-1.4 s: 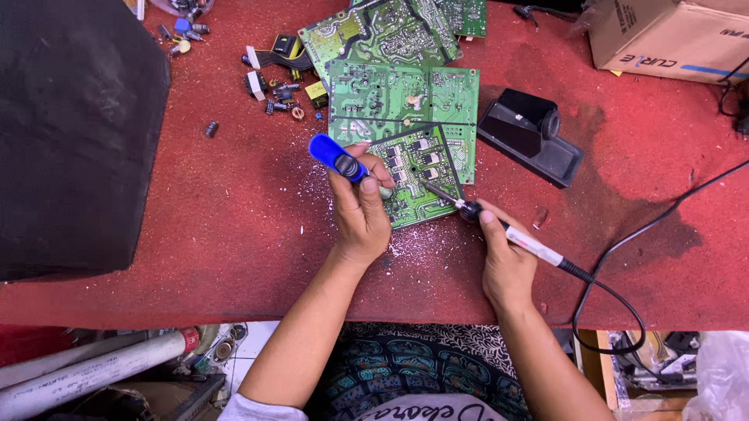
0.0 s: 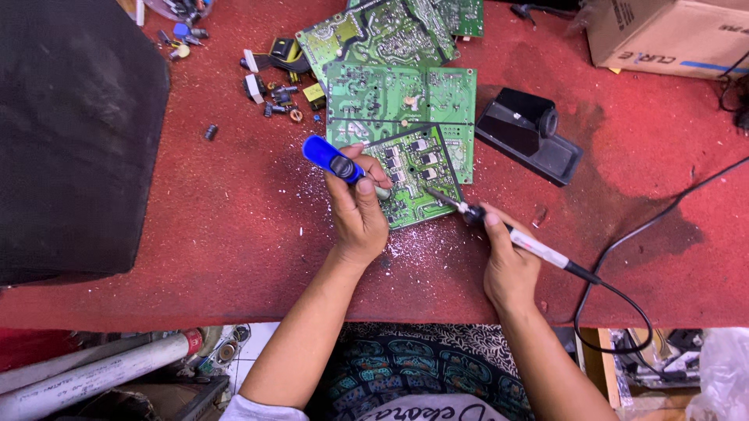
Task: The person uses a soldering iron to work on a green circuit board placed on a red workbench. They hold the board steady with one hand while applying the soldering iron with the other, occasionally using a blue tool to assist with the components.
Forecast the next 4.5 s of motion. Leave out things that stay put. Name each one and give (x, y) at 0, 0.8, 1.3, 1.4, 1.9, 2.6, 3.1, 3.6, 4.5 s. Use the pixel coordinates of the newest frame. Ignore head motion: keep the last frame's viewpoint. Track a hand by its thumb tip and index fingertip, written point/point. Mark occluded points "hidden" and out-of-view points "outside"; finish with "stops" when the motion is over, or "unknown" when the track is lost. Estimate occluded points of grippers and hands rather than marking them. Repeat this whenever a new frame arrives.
soldering iron: (499, 228) (449, 265) (449, 266) (449, 264) (455, 267) (490, 233) (498, 235) (491, 230) (500, 214)
blue desoldering pump: (343, 168) (343, 167) (344, 167) (342, 167) (341, 167) (342, 166) (339, 167) (339, 166) (317, 158)
left hand: (359, 179)/(358, 148) (359, 179)/(358, 148) (360, 179)/(358, 148) (360, 178)/(357, 147) (360, 179)/(357, 148) (359, 179)/(356, 148) (359, 179)/(356, 148) (359, 179)/(356, 148) (323, 168)/(322, 135)
right hand: (486, 214)/(487, 202) (430, 249)/(434, 237) (431, 252)/(435, 238) (431, 248)/(434, 235) (436, 253)/(441, 237) (475, 224)/(476, 206) (482, 222)/(484, 208) (476, 219)/(480, 205) (490, 201)/(487, 185)

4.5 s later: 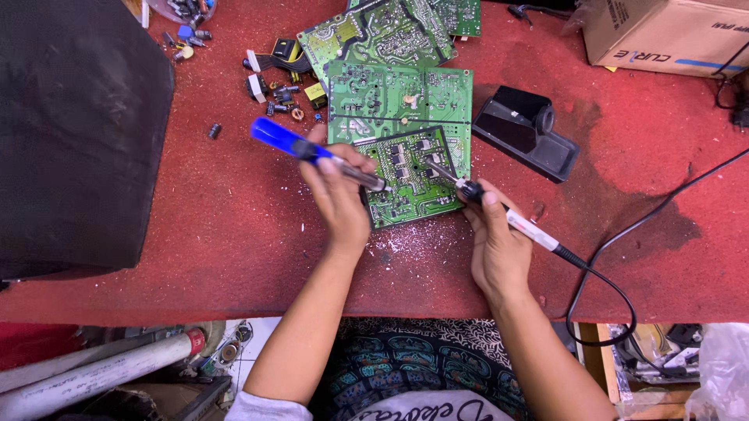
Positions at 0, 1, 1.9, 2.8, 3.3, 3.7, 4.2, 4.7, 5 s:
soldering iron: (496, 208) (522, 180) (550, 171) (507, 190) (527, 192) (511, 212) (500, 220) (477, 235) (472, 236)
blue desoldering pump: (316, 153) (306, 142) (317, 140) (361, 154) (341, 125) (371, 118) (381, 124) (371, 136) (377, 137)
small square green circuit board: (408, 177) (410, 174) (415, 177) (427, 160) stops
large light green circuit board: (399, 118) (399, 118) (419, 113) (409, 102) stops
left hand: (322, 163)/(321, 132) (297, 143)/(299, 119) (308, 132)/(317, 114) (359, 153)/(368, 135) (342, 123)/(345, 102) (380, 118)/(381, 99) (396, 131)/(391, 104) (386, 143)/(384, 117) (395, 144)/(396, 121)
right hand: (486, 196)/(483, 181) (520, 163)/(503, 150) (556, 154)/(533, 141) (501, 175)/(492, 161) (518, 178)/(510, 165) (489, 201)/(495, 186) (473, 210)/(484, 192) (456, 221)/(468, 208) (452, 221)/(464, 209)

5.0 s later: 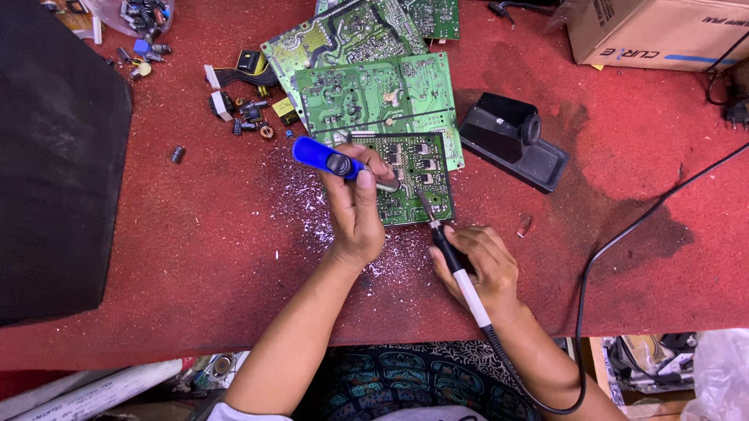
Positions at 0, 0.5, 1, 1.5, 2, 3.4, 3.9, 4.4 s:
soldering iron: (453, 263) (453, 266) (473, 260) (491, 254) (496, 252) (488, 252) (483, 257) (470, 271)
blue desoldering pump: (344, 166) (341, 167) (358, 148) (410, 146) (287, 187) (349, 146) (352, 151) (351, 154)
left hand: (363, 173)/(364, 147) (360, 174)/(360, 146) (372, 157)/(374, 128) (424, 160)/(428, 132) (239, 209)/(321, 196) (355, 148)/(345, 126) (362, 154)/(347, 128) (364, 157)/(348, 132)
right hand: (432, 247)/(444, 234) (430, 248)/(442, 235) (447, 243)/(459, 227) (465, 234)/(478, 223) (470, 233)/(486, 221) (461, 237)/(471, 223) (455, 241)/(468, 223) (444, 252)/(454, 239)

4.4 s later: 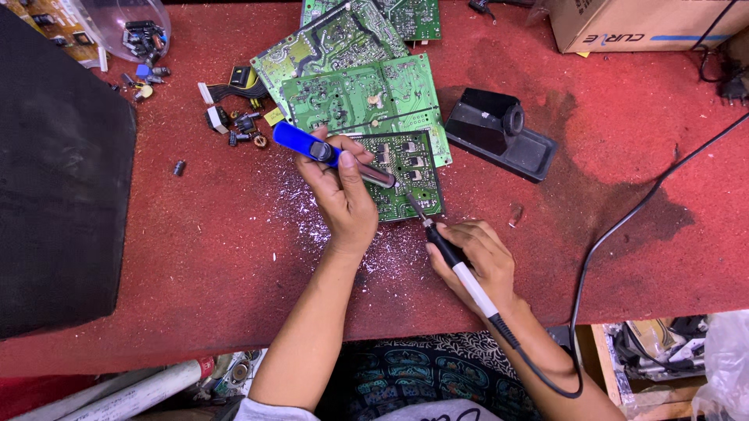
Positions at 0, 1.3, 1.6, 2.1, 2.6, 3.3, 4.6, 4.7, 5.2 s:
soldering iron: (454, 260) (459, 258) (469, 252) (490, 246) (480, 250) (463, 250) (468, 248) (469, 248) (482, 246)
blue desoldering pump: (330, 154) (338, 157) (359, 153) (438, 136) (207, 208) (339, 140) (348, 145) (354, 145) (426, 141)
left hand: (343, 156)/(326, 133) (348, 160)/(329, 129) (371, 157)/(358, 128) (441, 142)/(442, 102) (167, 209)/(219, 189) (322, 135)/(344, 109) (336, 143)/(356, 119) (342, 143)/(364, 121) (435, 151)/(428, 115)
right hand: (428, 243)/(436, 230) (434, 241)/(444, 228) (447, 235)/(456, 221) (467, 227)/(481, 214) (452, 231)/(464, 217) (438, 235)/(446, 221) (442, 234)/(452, 219) (444, 233)/(454, 218) (457, 228)/(469, 214)

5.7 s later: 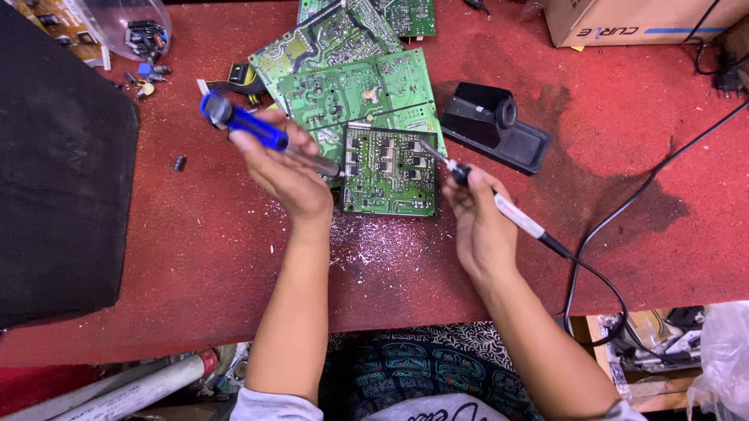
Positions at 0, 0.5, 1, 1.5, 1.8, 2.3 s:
soldering iron: (487, 194) (459, 147) (493, 189) (509, 199) (494, 208) (495, 206)
blue desoldering pump: (272, 138) (278, 155) (331, 156) (346, 173) (331, 155) (325, 138)
small square green circuit board: (390, 172) (378, 158) (392, 165) (399, 163) stops
left hand: (241, 144)/(280, 113) (257, 153)/(288, 131) (288, 150)/(354, 140) (319, 147)/(360, 133) (316, 135)/(303, 101) (316, 139)/(327, 107)
right hand: (474, 175)/(466, 167) (442, 127)/(442, 118) (475, 171)/(477, 157) (489, 184)/(492, 169) (470, 196)/(480, 179) (471, 188)/(478, 177)

